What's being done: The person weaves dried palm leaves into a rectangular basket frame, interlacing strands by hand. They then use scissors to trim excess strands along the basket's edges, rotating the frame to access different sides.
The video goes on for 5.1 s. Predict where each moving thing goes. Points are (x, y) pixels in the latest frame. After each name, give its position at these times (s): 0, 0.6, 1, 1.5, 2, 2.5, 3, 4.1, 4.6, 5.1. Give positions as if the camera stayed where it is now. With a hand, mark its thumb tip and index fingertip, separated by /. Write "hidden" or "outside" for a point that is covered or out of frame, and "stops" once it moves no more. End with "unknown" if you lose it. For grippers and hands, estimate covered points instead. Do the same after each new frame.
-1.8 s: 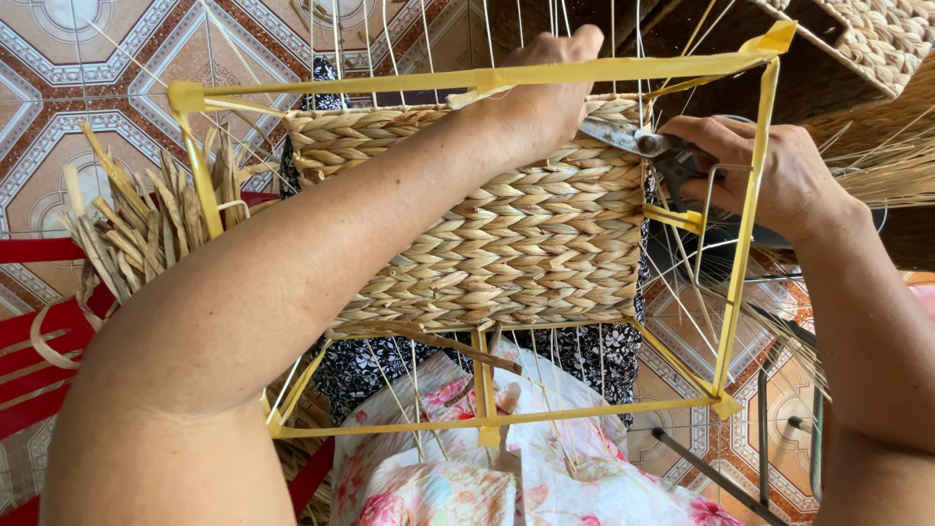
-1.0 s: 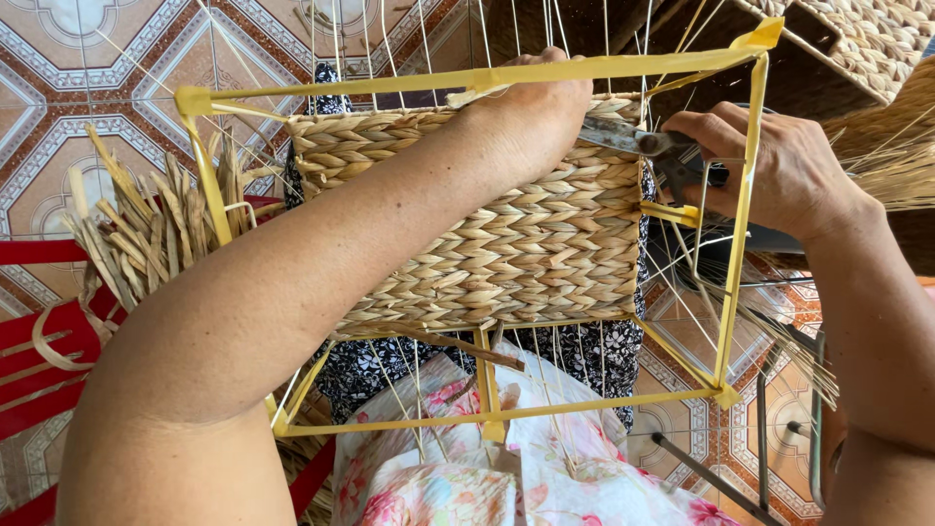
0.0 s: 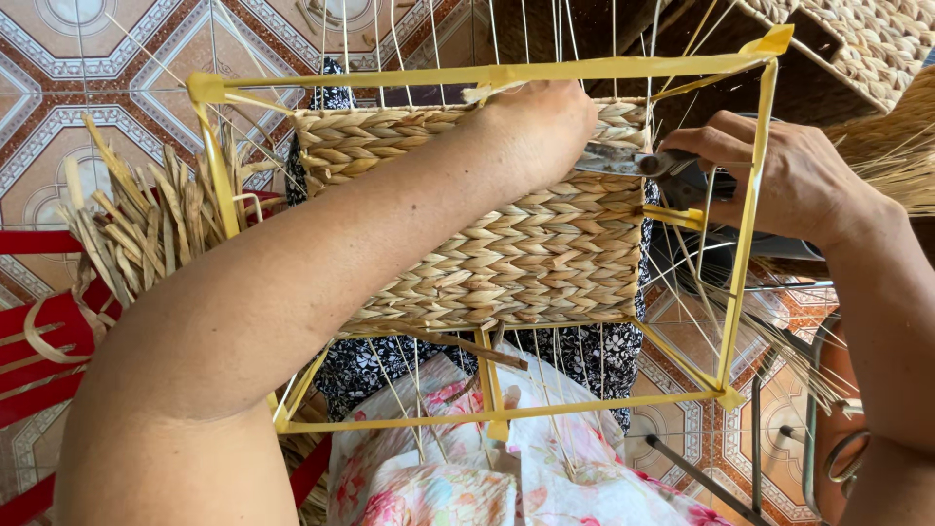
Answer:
large dark metal scissors: (653, 165) (620, 151) (603, 155) (673, 148) (695, 183) (660, 175) (642, 176) (597, 194) (566, 189) (567, 196)
left hand: (547, 142)/(550, 120) (544, 138)/(548, 118) (545, 138)/(550, 118) (570, 115)/(581, 98) (591, 152)/(599, 149) (584, 155)/(573, 137) (601, 152)/(595, 117) (466, 156)/(469, 145) (476, 142)/(476, 127) (479, 137)/(477, 129)
right hand: (708, 205)/(671, 133) (671, 184)/(636, 114) (651, 183)/(607, 125) (698, 194)/(691, 124) (711, 222)/(718, 159) (710, 204)/(674, 142) (698, 202)/(658, 144) (623, 265)/(640, 189) (577, 253)/(591, 176) (575, 260)/(589, 182)

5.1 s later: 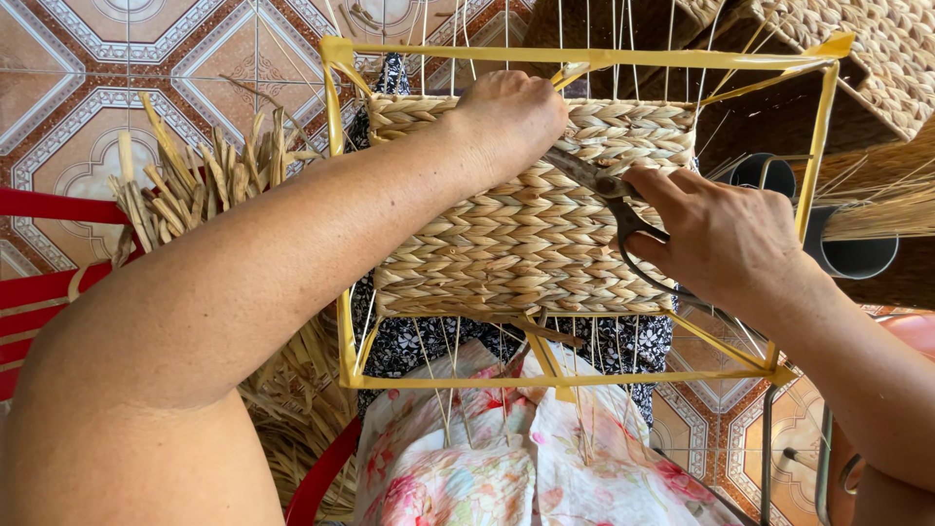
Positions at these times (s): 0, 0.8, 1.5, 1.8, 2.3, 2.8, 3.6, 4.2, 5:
yellow basket frame with woven base: (529, 207) (527, 205) (537, 210) (542, 213) (548, 204) stops
large dark metal scissors: (611, 187) (594, 178) (595, 187) (527, 176) (499, 169) (470, 164) (467, 161) (464, 161) (508, 171)
left hand: (523, 130)/(522, 121) (520, 130)/(522, 123) (321, 125)/(322, 142) (363, 150)/(369, 149) (400, 150)/(384, 150) (395, 151)/(378, 152) (394, 145)/(385, 145) (379, 125)/(370, 129) (399, 152)/(379, 149)
right hand: (615, 247)/(632, 175) (609, 236)/(618, 164) (607, 257)/(613, 166) (551, 236)/(552, 152) (531, 213)/(518, 145) (504, 211)/(475, 139) (502, 208)/(471, 137) (500, 210)/(470, 139) (539, 220)/(525, 147)

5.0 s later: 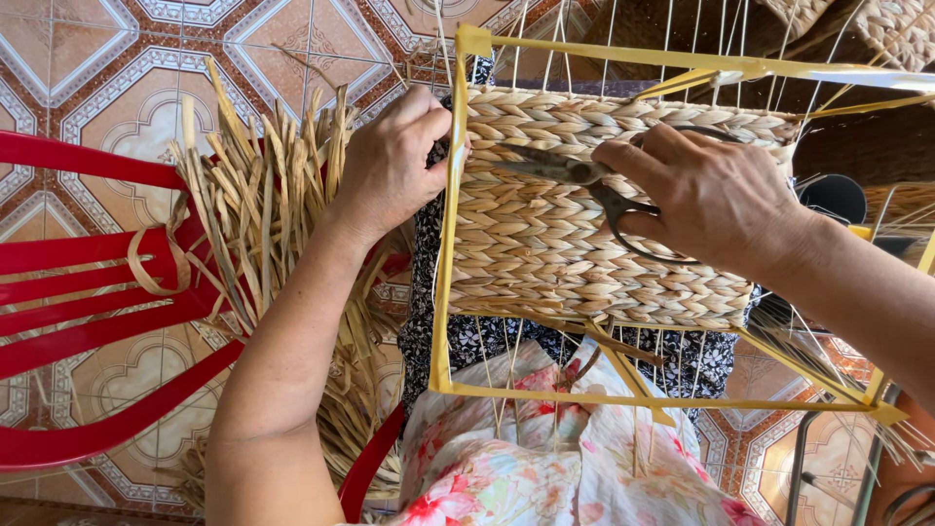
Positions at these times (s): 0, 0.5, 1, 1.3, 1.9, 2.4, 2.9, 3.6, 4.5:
large dark metal scissors: (583, 172) (535, 167) (532, 174) (629, 183) (637, 229) (626, 227) (674, 205) (671, 201) (660, 205)
left hand: (468, 143)/(449, 138) (464, 144)/(446, 140) (456, 121)/(444, 120) (502, 179)/(500, 164) (545, 203)/(537, 186) (560, 173)/(547, 168) (569, 171)/(566, 162) (566, 174)/(559, 160) (556, 161)/(548, 158)
right hand: (610, 226)/(604, 148) (559, 221)/(550, 147) (562, 222)/(546, 153) (656, 247)/(649, 164) (665, 283)/(645, 198) (660, 281)/(634, 201) (694, 266)/(697, 190) (695, 260)/(698, 185) (683, 265)/(679, 184)

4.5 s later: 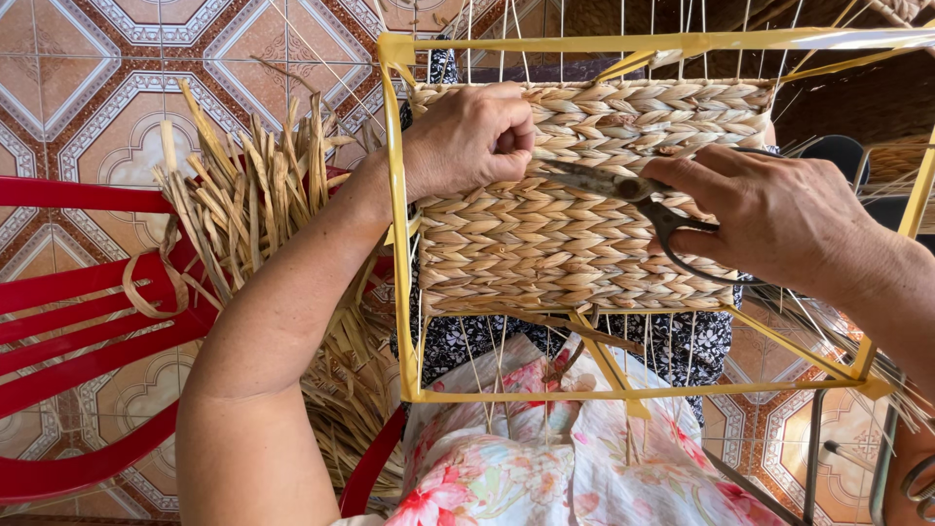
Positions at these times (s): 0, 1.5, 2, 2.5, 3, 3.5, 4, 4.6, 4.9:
large dark metal scissors: (631, 190) (588, 194) (590, 198) (725, 261) (835, 314) (839, 337) (854, 349) (855, 343) (865, 346)
left hand: (522, 155)/(513, 152) (524, 154)/(512, 148) (527, 137)/(511, 135) (538, 167)/(546, 158) (567, 199)/(591, 176) (555, 176)/(553, 169) stops
right hand: (660, 249)/(649, 166) (604, 248)/(597, 170) (627, 251)/(618, 179) (835, 274)/(839, 210) (838, 339)/(836, 286) (846, 373)/(824, 320) (859, 391)/(848, 338) (858, 381)/(831, 324) (867, 392)/(850, 340)

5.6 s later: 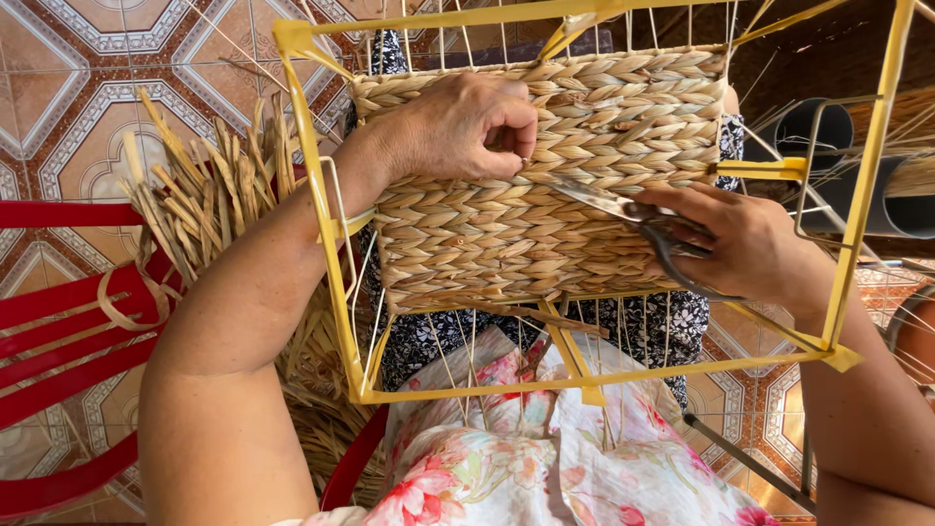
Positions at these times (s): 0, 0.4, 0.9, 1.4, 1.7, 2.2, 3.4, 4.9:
large dark metal scissors: (637, 212) (614, 202) (590, 197) (593, 202) (596, 207) (570, 203) (527, 209) (518, 236)
left hand: (516, 161)/(511, 153) (513, 165)/(510, 159) (519, 165)/(515, 157) (517, 139)/(513, 133) (455, 120)/(471, 123) (466, 163)/(471, 171) (452, 198)/(446, 194) (445, 255)/(434, 244)
right hand: (650, 263)/(639, 194) (632, 254)/(621, 184) (612, 250)/(594, 172) (618, 255)/(598, 178) (620, 254)/(592, 183) (608, 251)/(567, 186) (568, 254)/(516, 194) (566, 271)/(504, 221)

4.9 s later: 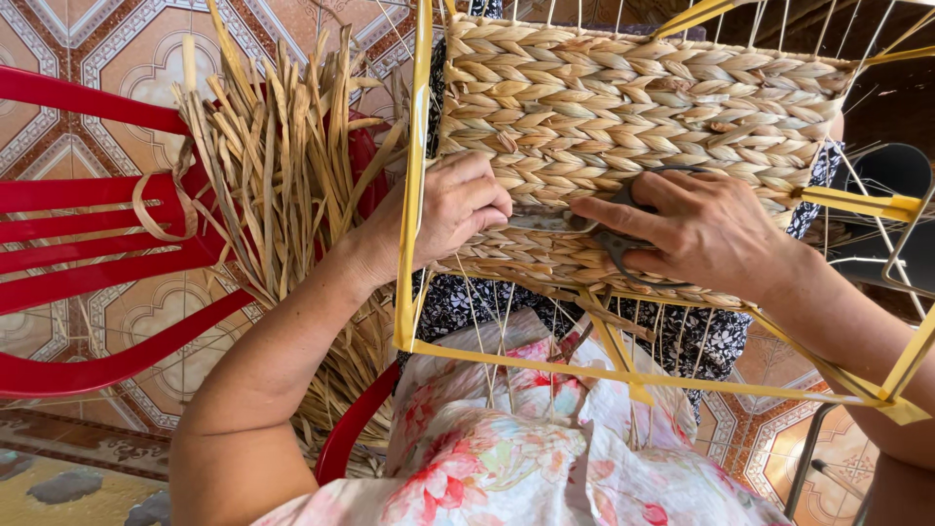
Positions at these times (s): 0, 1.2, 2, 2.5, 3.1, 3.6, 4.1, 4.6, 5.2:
yellow basket frame with woven base: (628, 165) (624, 168) (616, 163) (592, 154) (593, 139) outside (666, 18) (629, 130) (671, 160)
large dark metal scissors: (580, 222) (667, 247) (741, 221) (797, 235) (780, 253) outside (917, 228) outside outside
left hand: (504, 226)/(497, 212) (591, 234)/(584, 222) (502, 239)/(525, 216) outside outside (303, 40)/(372, 92) (686, 305)/(659, 285) (741, 465)/(769, 361) (776, 134)/(816, 121)
right hand: (620, 267)/(572, 203) (699, 298)/(664, 229) (729, 297)/(750, 200) (781, 294)/(814, 231) (760, 284)/(794, 235) (895, 223)/outside (820, 292)/(836, 221) (894, 228)/(927, 178) outside

